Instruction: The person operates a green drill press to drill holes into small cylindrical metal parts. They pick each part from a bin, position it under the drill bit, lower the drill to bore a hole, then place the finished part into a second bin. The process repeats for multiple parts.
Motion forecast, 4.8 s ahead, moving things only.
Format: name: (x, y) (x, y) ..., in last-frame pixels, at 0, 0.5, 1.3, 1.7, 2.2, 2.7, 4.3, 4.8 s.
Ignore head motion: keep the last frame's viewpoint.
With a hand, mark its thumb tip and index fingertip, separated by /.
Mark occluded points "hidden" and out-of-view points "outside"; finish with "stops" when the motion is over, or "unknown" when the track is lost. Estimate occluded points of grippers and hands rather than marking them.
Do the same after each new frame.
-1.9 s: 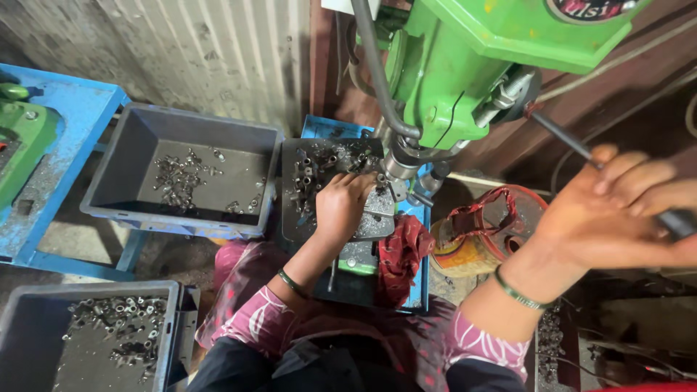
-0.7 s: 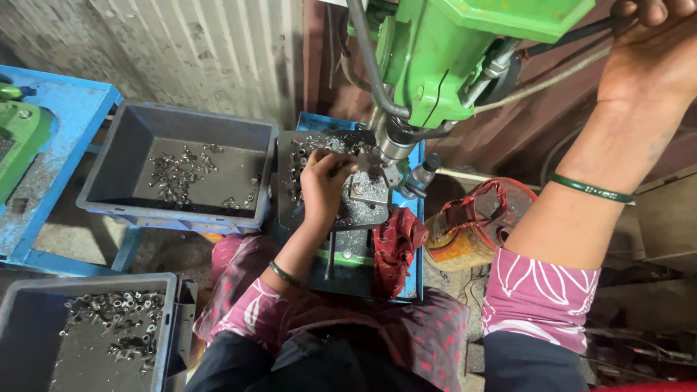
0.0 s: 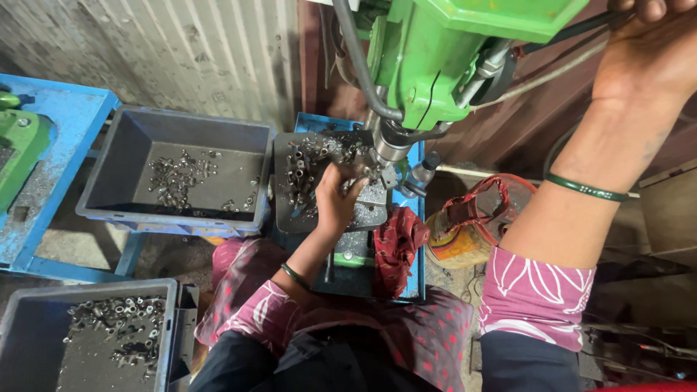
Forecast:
black drill press feed lever: (604, 21) (609, 20) (572, 135) (580, 127) (603, 17) (599, 20) hidden hidden
left hand: (366, 181)/(353, 175) (364, 182)/(350, 180) (346, 168)/(334, 155) (311, 155)/(299, 142) (355, 168)/(354, 180) (370, 175)/(365, 167) (294, 160)/(289, 142) (339, 156)/(330, 145)
right hand: outside/(676, 22) outside/(688, 14) (666, 195)/(599, 179) (675, 185)/(610, 164) outside/(684, 12) outside/(682, 23) unknown

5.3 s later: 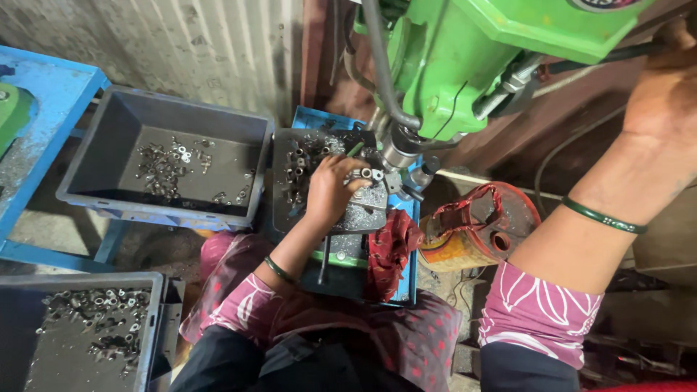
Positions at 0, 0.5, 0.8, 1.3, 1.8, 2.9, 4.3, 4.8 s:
black drill press feed lever: (629, 52) (627, 67) (614, 135) (592, 165) (636, 39) (621, 55) (582, 150) (596, 97)
left hand: (371, 185)/(363, 166) (383, 184)/(370, 167) (382, 180)/(368, 167) (378, 182)/(369, 166) (365, 173)/(359, 172) (358, 185)/(353, 179) (365, 189)/(367, 155) (347, 181)/(353, 170)
right hand: outside outside/(695, 98) outside/(647, 192) (684, 234)/(623, 217) outside outside (650, 227)/(603, 209) unknown

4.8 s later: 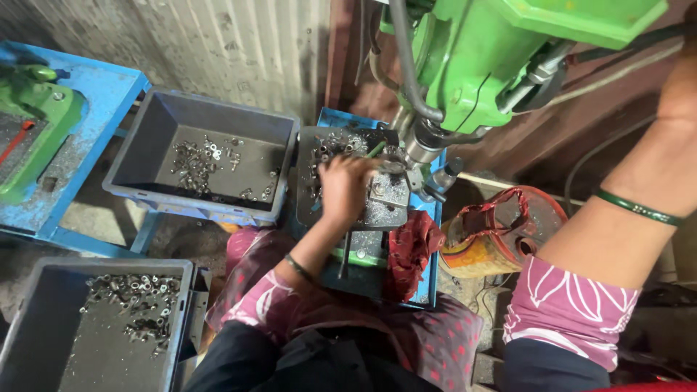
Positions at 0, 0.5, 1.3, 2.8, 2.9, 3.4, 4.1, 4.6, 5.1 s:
black drill press feed lever: (632, 87) (647, 39) (662, 42) (628, 151) (625, 148) (662, 31) (666, 27) hidden hidden
small cylindrical metal part: hidden hidden (389, 171) (400, 159) (399, 159) (398, 165) hidden hidden hidden
left hand: (372, 174)/(378, 163) (345, 158)/(338, 142) (377, 185)/(378, 166) (384, 180)/(393, 155) (383, 178)/(391, 154) (383, 157)/(372, 161) (392, 164)/(387, 183) (383, 178)/(378, 166) (395, 174)/(394, 162)

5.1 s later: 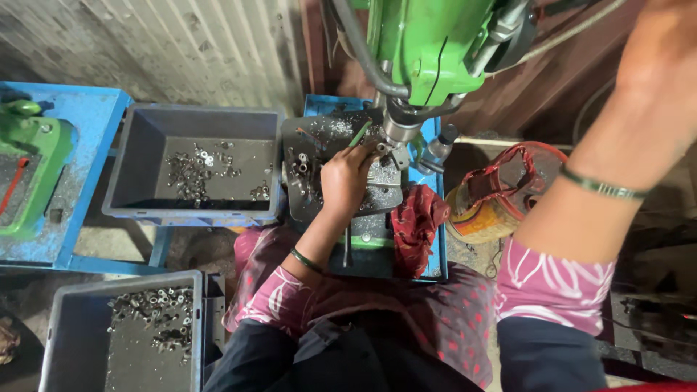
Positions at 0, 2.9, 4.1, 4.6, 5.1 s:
black drill press feed lever: hidden outside (607, 103) (607, 108) outside
left hand: (375, 157)/(372, 144) (368, 156)/(367, 144) (386, 183)/(374, 143) (370, 183)/(356, 147) (370, 176)/(356, 145)
right hand: outside outside outside/(657, 139) outside/(640, 158) outside

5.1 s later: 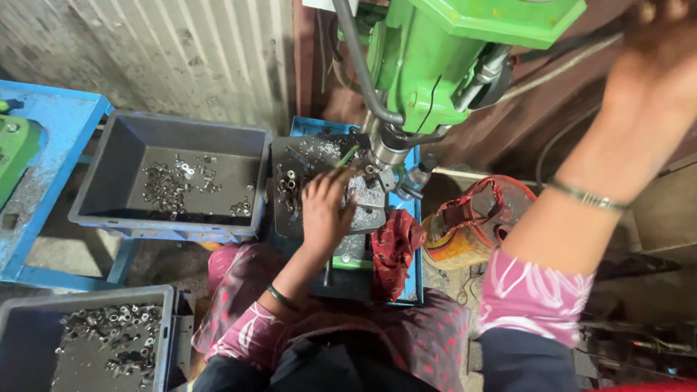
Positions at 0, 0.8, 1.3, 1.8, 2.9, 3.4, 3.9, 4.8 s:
black drill press feed lever: (599, 35) (569, 149) (580, 30) (581, 36) (579, 122) (586, 78) (591, 42) (594, 44)
left hand: (358, 197)/(347, 167) (362, 199)/(356, 164) (358, 171)/(352, 173) (363, 186)/(360, 173) (360, 195)/(359, 160) (278, 166)/(269, 153) (336, 192)/(330, 184) (365, 176)/(362, 161)
right hand: outside/(686, 3) (653, 198)/(605, 195) outside/(673, 26) outside/(663, 44) (673, 168)/(620, 166) unknown

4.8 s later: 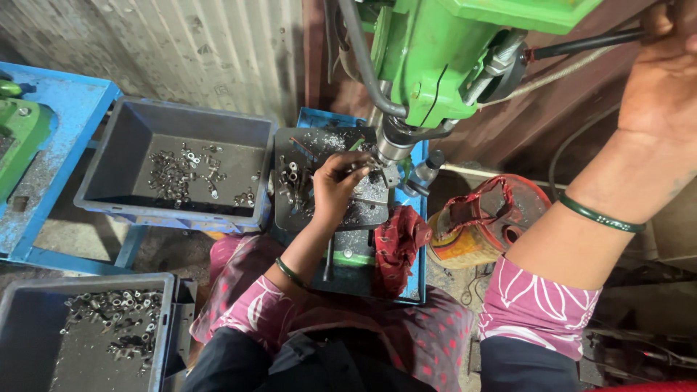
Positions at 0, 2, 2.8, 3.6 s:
black drill press feed lever: (619, 38) (623, 14) (611, 20) (601, 134)
left hand: (368, 172)/(365, 157) (364, 160)/(358, 163) (357, 177)/(354, 165) (360, 182)/(362, 157)
right hand: outside/(688, 72) outside outside/(690, 19) outside/(643, 176)

